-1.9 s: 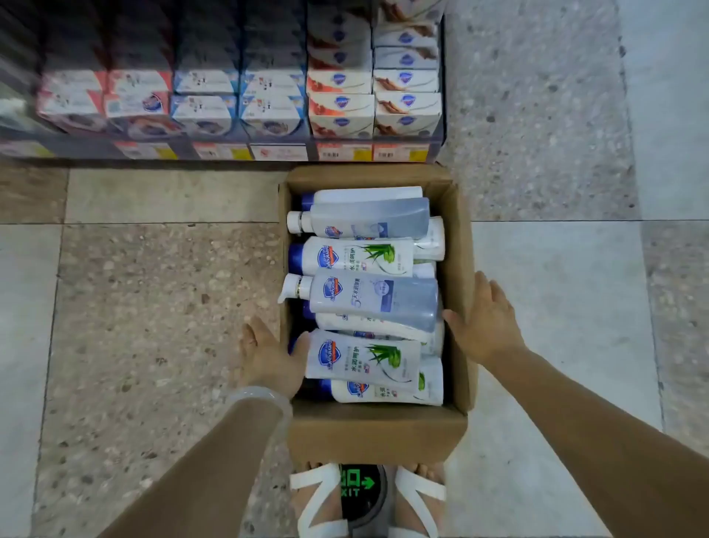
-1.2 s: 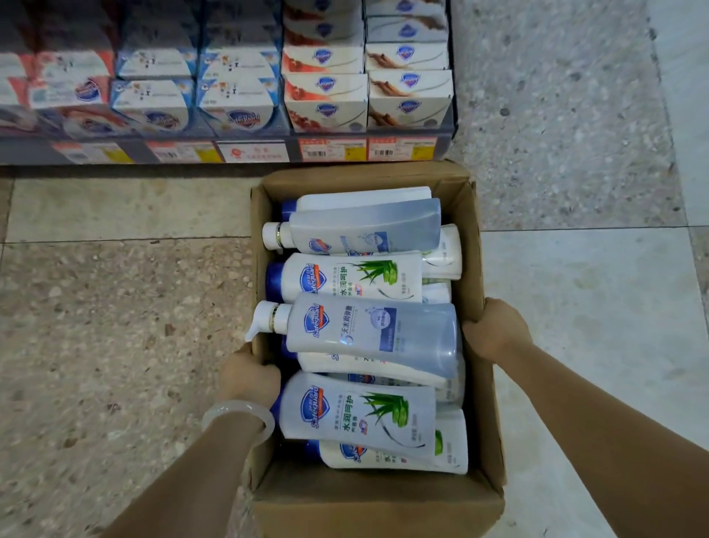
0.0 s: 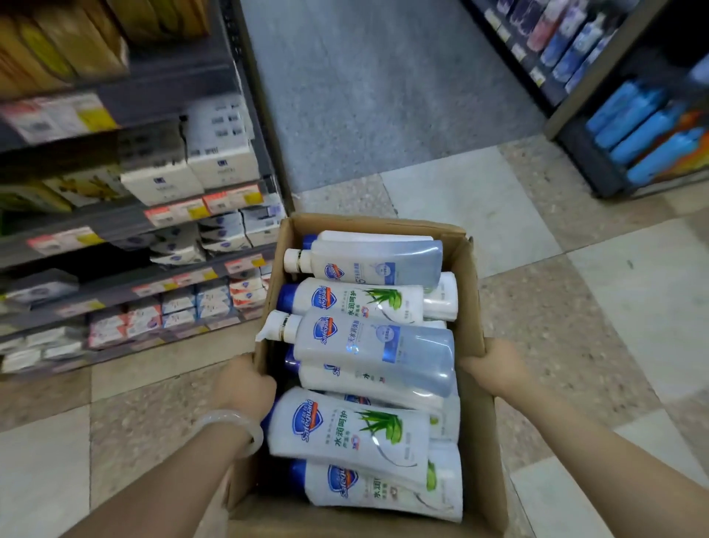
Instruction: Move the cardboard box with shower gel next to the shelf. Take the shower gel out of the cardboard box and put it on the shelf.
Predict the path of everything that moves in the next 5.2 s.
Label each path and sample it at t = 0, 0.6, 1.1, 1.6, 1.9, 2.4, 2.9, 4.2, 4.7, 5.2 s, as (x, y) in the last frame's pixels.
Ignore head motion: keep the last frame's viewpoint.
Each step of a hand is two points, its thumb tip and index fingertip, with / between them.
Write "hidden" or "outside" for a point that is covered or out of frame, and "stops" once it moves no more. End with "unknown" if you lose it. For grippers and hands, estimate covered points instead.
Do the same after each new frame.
open cardboard box: (371, 383) (481, 192) (498, 15) outside outside outside outside outside outside outside
left hand: (256, 380)/(262, 384) (368, 165)/(375, 164) (406, 6)/outside outside outside outside outside outside outside outside
right hand: (466, 360)/(466, 372) (586, 174)/(585, 176) outside outside outside outside outside outside outside outside

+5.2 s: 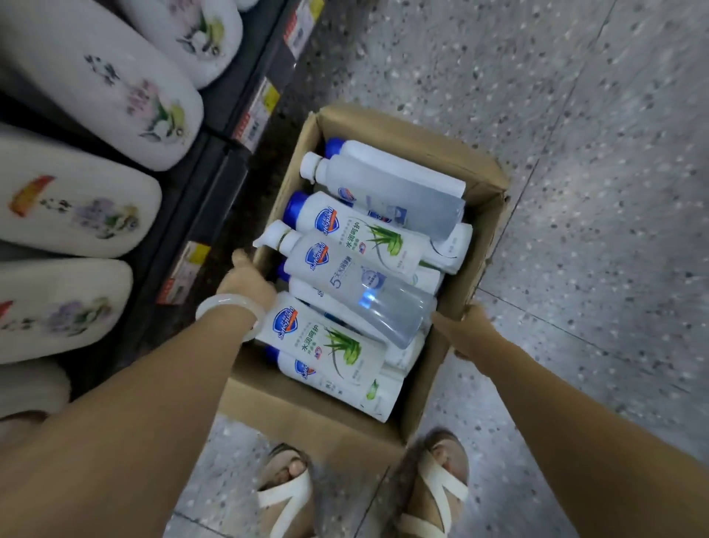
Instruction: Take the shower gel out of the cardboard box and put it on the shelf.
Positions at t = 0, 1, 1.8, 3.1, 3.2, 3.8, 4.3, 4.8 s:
open cardboard box: (360, 283) (350, 297) (350, 297) (350, 297) (350, 297) hidden hidden hidden
left hand: (267, 280)/(240, 252) (356, 354)/(290, 349) (378, 257)/(330, 298) unknown
right hand: (430, 310)/(448, 311) (520, 183)/(507, 164) (367, 212)/(387, 165) unknown

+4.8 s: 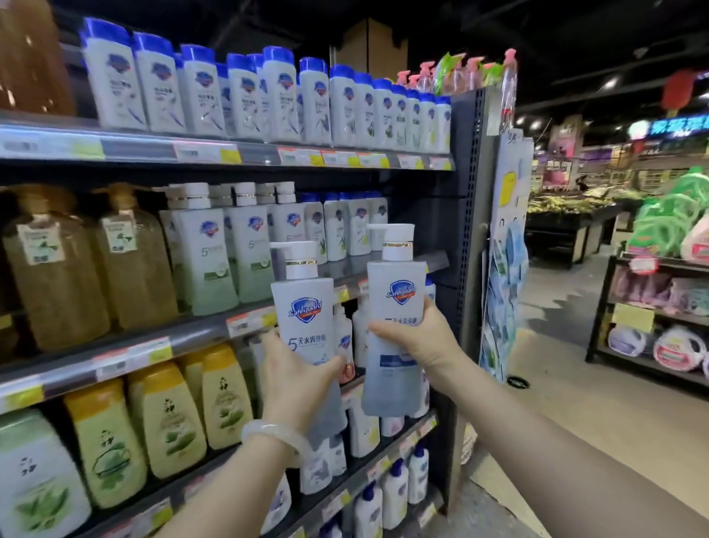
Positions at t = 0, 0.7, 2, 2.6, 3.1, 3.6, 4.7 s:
pale blue pump shower gel bottle: (308, 344) (327, 278) (324, 265) (340, 260) (338, 223) (327, 231) (329, 230)
pale blue pump shower gel bottle: (394, 324) (374, 244) (304, 233) (310, 229) (321, 203) (321, 203) hidden
left hand: (340, 358)/(299, 337) (345, 288)/(317, 273) (332, 280)/(306, 265) (347, 273)/(320, 259) (349, 235)/(323, 225) (336, 244)/(307, 233) (338, 263)/(313, 252)
right hand: (367, 330)/(386, 304) (355, 250)/(365, 239) (288, 236)/(297, 224) (307, 238)/(310, 227) (344, 238)/(343, 237) (334, 266)/(328, 251) (326, 266)/(322, 252)

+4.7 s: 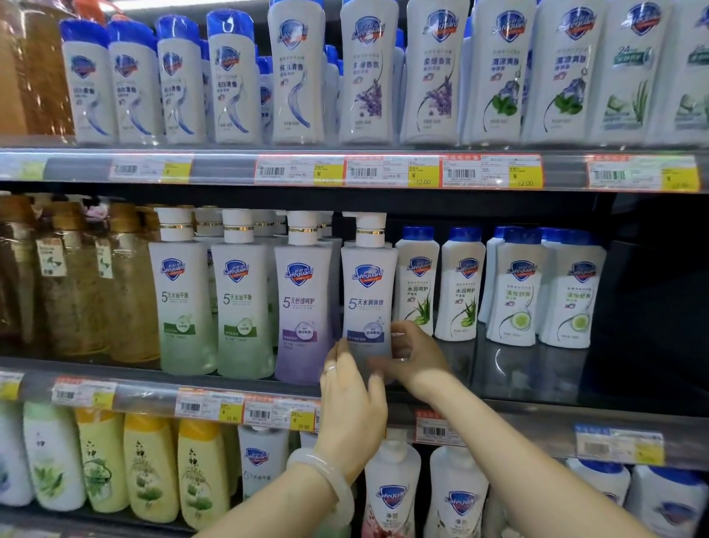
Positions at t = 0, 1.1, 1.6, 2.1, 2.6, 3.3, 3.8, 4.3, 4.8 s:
left hand: (372, 365)/(340, 331) (277, 460)/(284, 398) outside outside outside outside outside outside outside
right hand: (364, 358)/(380, 328) (319, 439)/(307, 394) outside outside outside outside outside outside outside

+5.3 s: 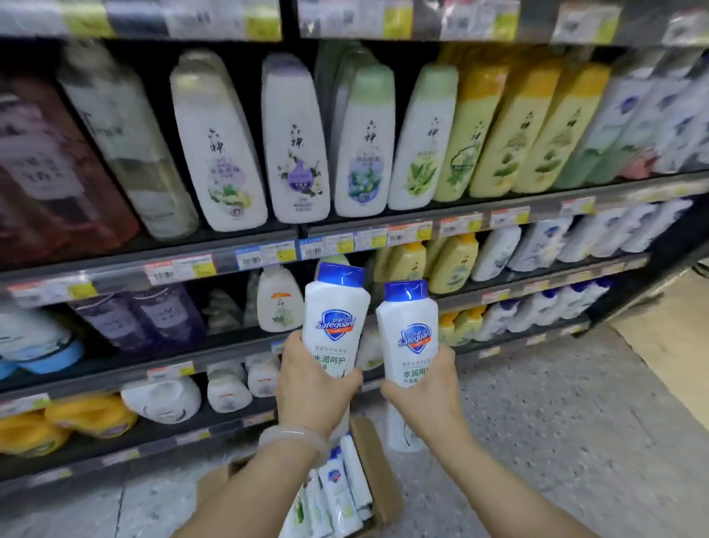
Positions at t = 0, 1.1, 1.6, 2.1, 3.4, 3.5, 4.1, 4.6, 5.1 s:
white aloe shower gel bottle with blue cap: (332, 349) outside outside outside outside outside outside outside outside
white aloe shower gel bottle with blue cap: (409, 364) outside outside outside outside outside outside outside outside
left hand: (356, 366)/(315, 338) outside outside outside outside outside outside outside outside
right hand: (381, 385)/(416, 354) outside outside outside outside outside outside outside outside

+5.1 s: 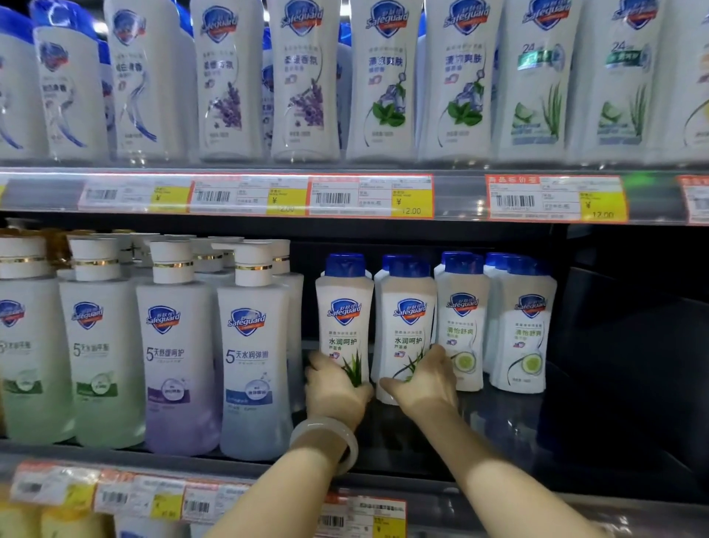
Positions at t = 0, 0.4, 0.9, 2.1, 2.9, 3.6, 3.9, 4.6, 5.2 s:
white aloe shower gel bottle with blue cap: (343, 327) (345, 327) (345, 327) (341, 345) hidden hidden hidden hidden hidden
white aloe shower gel bottle with blue cap: (404, 329) (402, 328) (402, 327) (404, 348) hidden hidden hidden hidden hidden
left hand: (369, 381)/(325, 360) (367, 379)/(328, 354) (367, 378)/(329, 354) (264, 516)/(260, 456) unknown
right hand: (383, 376)/(424, 354) (377, 377)/(420, 352) (377, 377)/(422, 352) (279, 511)/(279, 447) unknown

